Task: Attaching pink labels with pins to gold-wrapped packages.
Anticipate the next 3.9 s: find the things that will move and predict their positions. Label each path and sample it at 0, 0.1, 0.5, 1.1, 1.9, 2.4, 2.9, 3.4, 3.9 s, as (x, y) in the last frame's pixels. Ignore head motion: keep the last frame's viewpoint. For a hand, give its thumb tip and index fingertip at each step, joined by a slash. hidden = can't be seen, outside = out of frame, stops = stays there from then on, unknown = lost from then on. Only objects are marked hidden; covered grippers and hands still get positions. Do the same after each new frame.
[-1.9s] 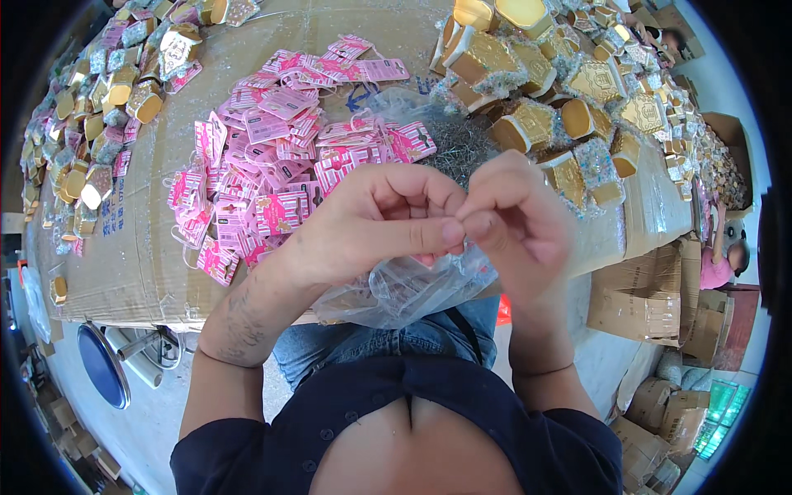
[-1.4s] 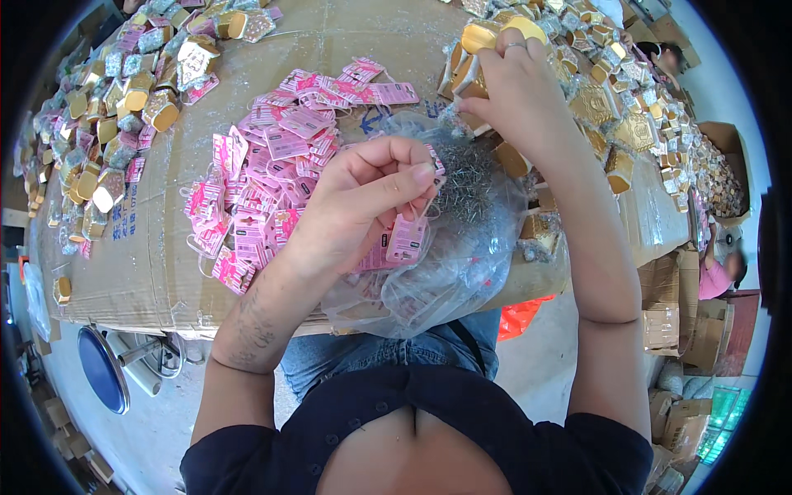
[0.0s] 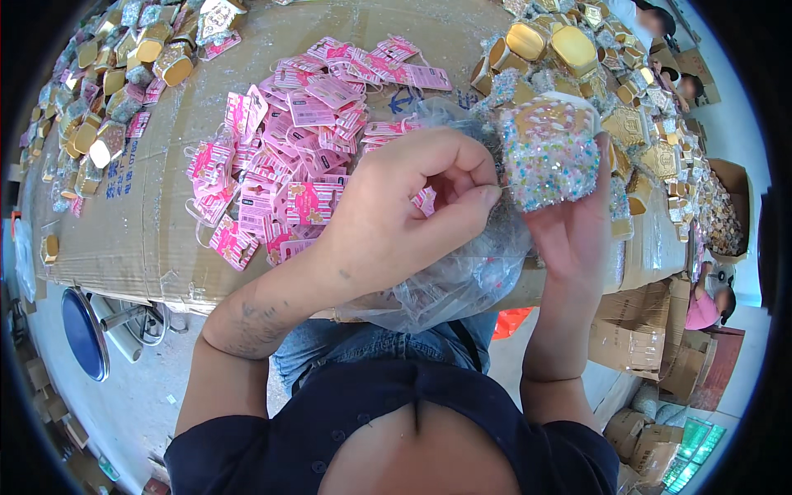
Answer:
gold house-shaped package with glitter roof: (549, 151) (548, 150) (541, 150) (517, 149) (192, 107) stops
pink label with ribbon loop: (423, 200) (423, 197) hidden hidden (226, 74) stops
pink label with ribbon loop: hidden hidden hidden hidden hidden (464, 156) (453, 135) (465, 210) hidden
thin metal pin: hidden hidden hidden hidden hidden (550, 168) (527, 192) (513, 204) hidden
left hand: (476, 203)/(480, 187) (474, 194)/(474, 183) (465, 178)/(467, 168) (484, 192)/(475, 105) (437, 203)/(434, 186) (457, 139)/(492, 140) (482, 204)/(507, 163) (491, 197)/(487, 185) (499, 222)/(497, 223)
right hand: (606, 143)/(553, 110) (612, 142)/(565, 107) (605, 152)/(568, 113) (580, 141)/(537, 115) (515, 195)/(517, 181) (559, 176)/(554, 173) (540, 191)/(535, 193) (520, 208)/(523, 215) (530, 232)/(523, 174)

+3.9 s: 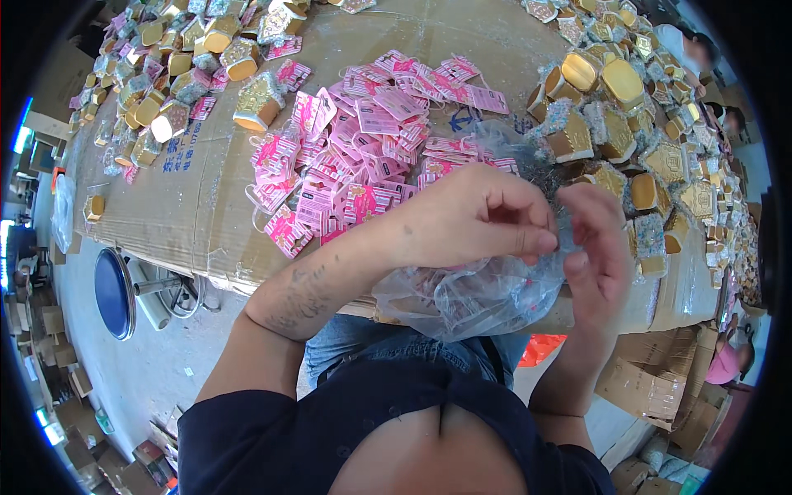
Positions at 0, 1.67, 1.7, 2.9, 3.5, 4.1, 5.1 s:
gold house-shaped package with glitter roof: hidden hidden hidden hidden (633, 210) (585, 203) (592, 205)
thin metal pin: hidden (540, 283) (542, 281) (545, 230) (565, 241) hidden hidden
left hand: (541, 243)/(539, 245) (543, 266)/(537, 276) (542, 268)/(537, 277) (517, 237)/(534, 230) (527, 243)/(541, 243) (528, 235)/(540, 230) (529, 235)/(541, 231)
right hand: (567, 254)/(567, 202) (530, 285)/(559, 276) (530, 287)/(561, 278) (704, 194)/(729, 205) (673, 223)/(645, 182) (628, 208)/(588, 172) (644, 214)/(603, 176)

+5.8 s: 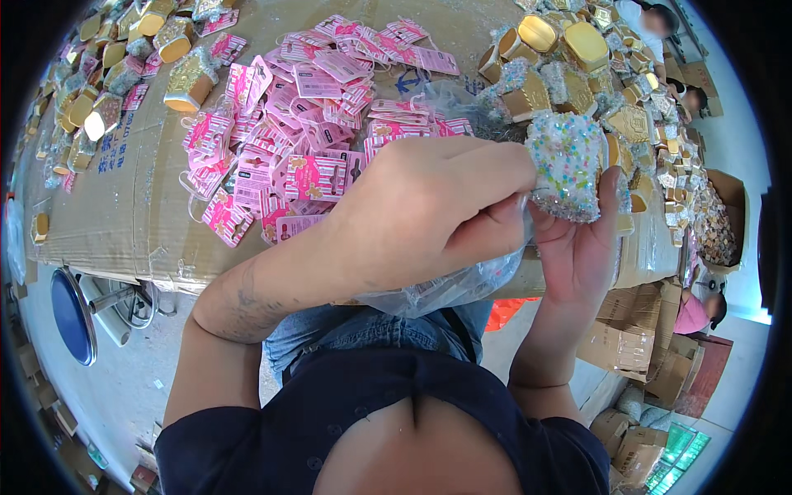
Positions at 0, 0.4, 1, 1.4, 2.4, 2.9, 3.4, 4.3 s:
gold house-shaped package with glitter roof: (568, 165) (576, 166) (581, 166) (591, 166) (570, 169) (547, 163) outside hidden
left hand: (497, 200)/(515, 190) (488, 201)/(514, 186) (489, 198)/(503, 188) (512, 202)/(511, 170) (493, 210)/(526, 180) (499, 162)/(483, 130) outside/(149, 6) (471, 242)/(455, 210)
right hand: (624, 177)/(579, 133) (624, 181)/(593, 141) (623, 174)/(601, 143) (635, 183)/(627, 156) (612, 190)/(608, 163) (595, 212)/(606, 143) (609, 272)/(627, 197) (486, 276)/(486, 259)

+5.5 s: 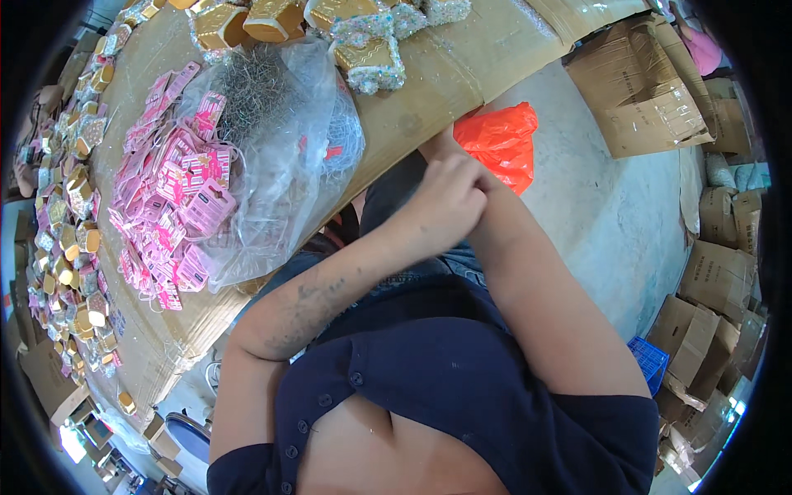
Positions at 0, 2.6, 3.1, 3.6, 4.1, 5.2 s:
left hand: (470, 190)/(478, 181) (360, 277)/(373, 263) (207, 164)/(204, 142) (223, 162)/(218, 150) (183, 134)/(181, 131) unknown
right hand: (449, 97)/(422, 85) (461, 118)/(455, 100) (373, 145)/(369, 131) (281, 70)/(280, 61) (266, 71)/(268, 62) unknown

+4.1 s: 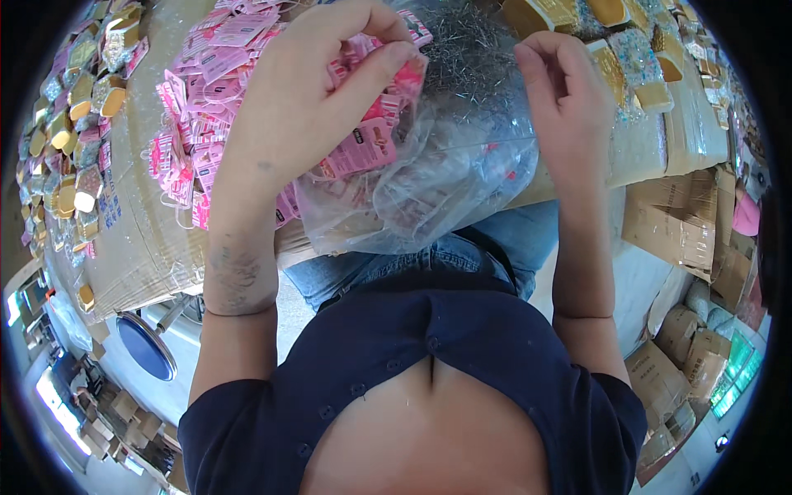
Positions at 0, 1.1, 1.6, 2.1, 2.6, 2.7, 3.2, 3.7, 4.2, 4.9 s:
pink label with ribbon loop: hidden hidden hidden hidden hidden hidden hidden (348, 96) (316, 79) (341, 78)
left hand: (406, 58)/(395, 49) outside outside outside (362, 484)/(430, 464) (331, 433)/(395, 412) (409, 125)/(414, 105) (323, 27)/(337, 31) (308, 27)/(318, 38) (389, 50)/(413, 51)
right hand: (511, 64)/(520, 59) (720, 379)/(724, 374) outside unknown

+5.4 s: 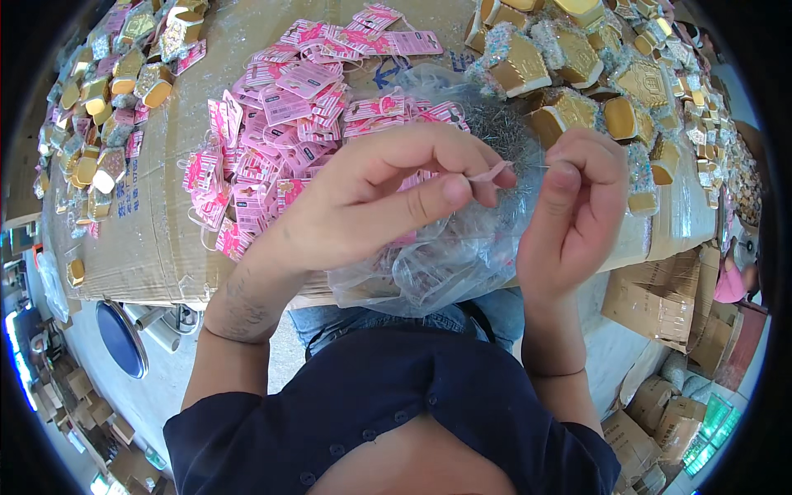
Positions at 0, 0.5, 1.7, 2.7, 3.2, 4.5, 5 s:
pink label with ribbon loop: (421, 182) (423, 221) (424, 198) (441, 257) (412, 275) (394, 272) (417, 253)
thin metal pin: (532, 166) (526, 180) (506, 207) (495, 215) (490, 231) (459, 197) (477, 206)
left hand: (465, 187)/(477, 197) (480, 217)/(503, 197) (482, 199)/(505, 194) (478, 234)/(478, 244) (479, 228)/(486, 224) (438, 206)/(437, 214) (456, 210)/(462, 199)
right hand: (551, 159)/(554, 154) (564, 159)/(548, 149) (509, 201)/(524, 202) (496, 204)/(503, 197) (487, 215)/(499, 206) (466, 222)/(469, 182) (483, 209)/(496, 198)

